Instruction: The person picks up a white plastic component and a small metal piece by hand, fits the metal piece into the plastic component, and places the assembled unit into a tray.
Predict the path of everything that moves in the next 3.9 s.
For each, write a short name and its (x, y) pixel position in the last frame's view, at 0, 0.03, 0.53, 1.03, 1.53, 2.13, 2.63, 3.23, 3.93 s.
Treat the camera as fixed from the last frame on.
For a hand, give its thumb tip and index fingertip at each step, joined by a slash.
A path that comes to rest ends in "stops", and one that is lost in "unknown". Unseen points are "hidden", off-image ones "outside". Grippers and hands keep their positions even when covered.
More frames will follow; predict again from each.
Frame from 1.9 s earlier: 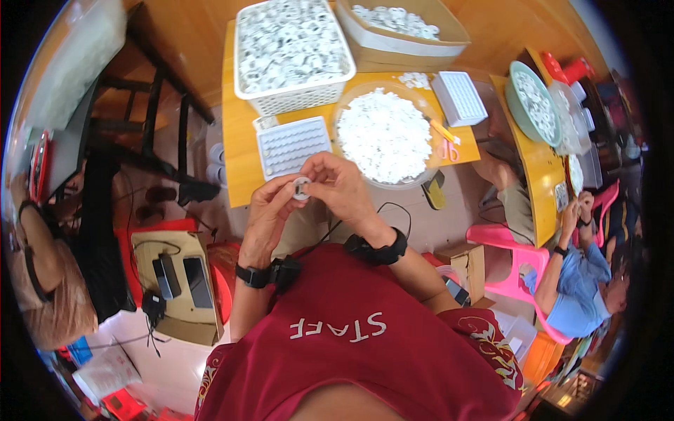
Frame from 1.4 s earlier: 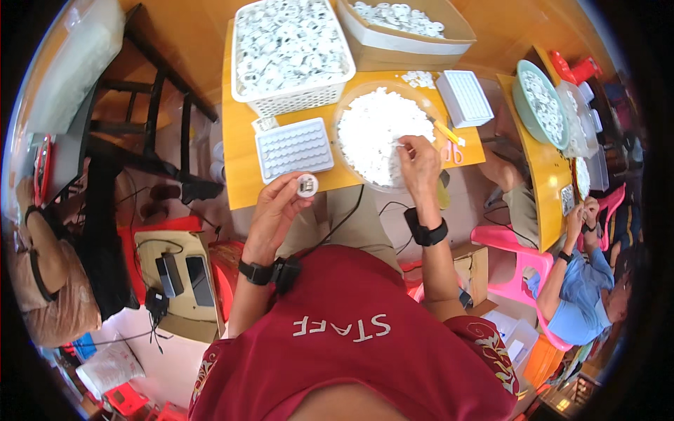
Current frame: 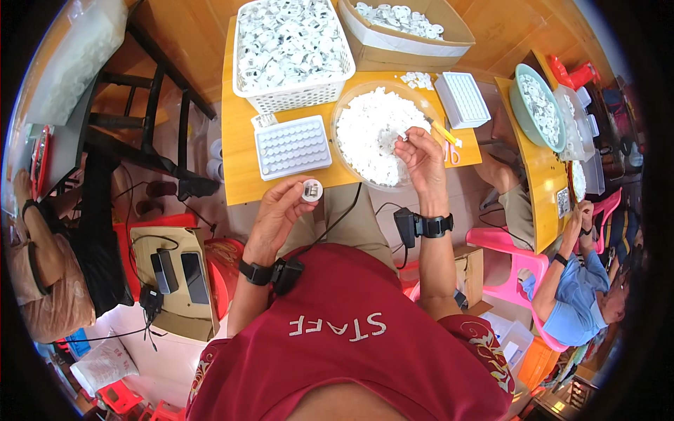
round white plastic housing: (312, 191) (312, 191) (312, 189) (305, 197) (307, 195) (304, 183) (301, 183) (306, 179) (308, 171)
small white plastic cover: (403, 136) (402, 135) (340, 174) (317, 192) (320, 193) (316, 179) (313, 178) hidden hidden
left hand: (297, 185)/(310, 179) (298, 185)/(310, 179) (307, 180)/(320, 173) (306, 184)/(319, 176) (313, 185)/(323, 176) (313, 179)/(316, 170) (311, 180)/(311, 169) (310, 188)/(314, 166) (310, 180)/(315, 165)
right hand: (411, 137)/(410, 132) (410, 137)/(409, 131) (349, 176)/(341, 167) (329, 188)/(319, 183) (330, 184)/(321, 180) (322, 179)/(323, 174) (317, 181)/(319, 176) (320, 183)/(318, 163) (321, 177)/(323, 162)

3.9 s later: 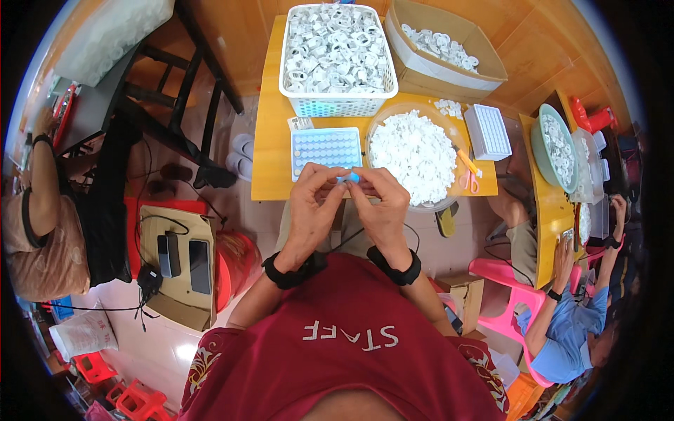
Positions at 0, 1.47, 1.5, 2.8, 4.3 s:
round white plastic housing: (350, 178) (467, 13) (467, 13) hidden hidden
round white plastic housing: hidden hidden hidden (324, 192) (294, 182)
left hand: (342, 187)/(349, 174) (316, 190)/(318, 177) (317, 190)/(319, 177) (302, 179)/(318, 172) (291, 194)/(288, 176)
right hand: (353, 186)/(358, 172) (418, 65)/(418, 53) (399, 69)/(397, 58) (333, 184)/(312, 172) (306, 182)/(302, 176)

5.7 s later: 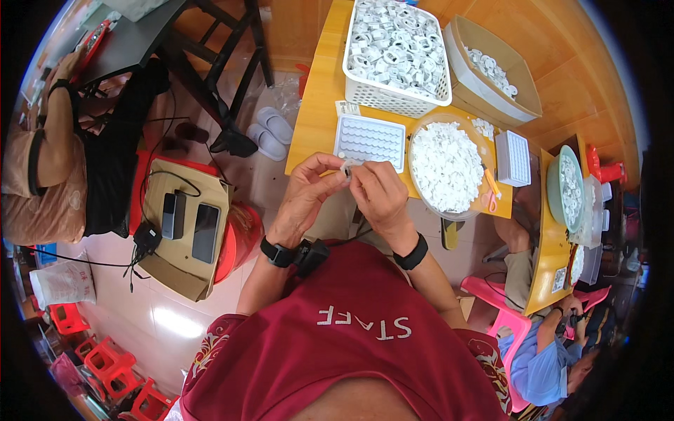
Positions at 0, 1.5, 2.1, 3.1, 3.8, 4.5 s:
round white plastic housing: (349, 169) (353, 173) (360, 180) (326, 164) (342, 169) (345, 170)
small metal button cell: hidden hidden hidden (349, 153) (346, 169) (348, 170)
left hand: (339, 175)/(340, 161) (344, 174)/(347, 165) (353, 183)/(355, 173) (313, 164)/(319, 157) (330, 170)/(335, 161) (336, 170)/(339, 160)
right hand: (358, 178)/(358, 170) (367, 178)/(365, 170) (365, 178)/(371, 170) (351, 157)/(351, 152) (351, 173)/(353, 166) (359, 177)/(358, 169)

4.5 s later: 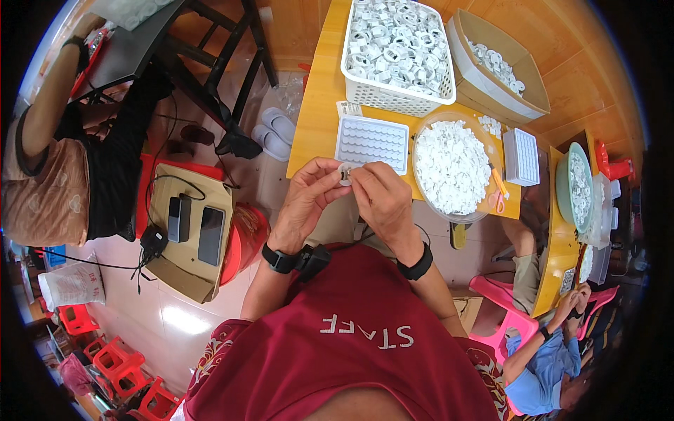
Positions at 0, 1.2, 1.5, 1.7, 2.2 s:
round white plastic housing: (345, 174) (361, 177) (373, 182) (380, 186) (385, 188)
small metal button cell: (348, 174) (361, 177) (368, 180) (373, 183) (384, 189)
left hand: (336, 174)/(340, 163) (352, 175)/(358, 168) (366, 181)/(371, 175) (374, 183)/(377, 177) (376, 182)/(381, 178)
right hand: (359, 180)/(358, 173) (369, 181)/(367, 176) (379, 180)/(382, 174) (383, 183)/(389, 180) (409, 178)/(411, 173)

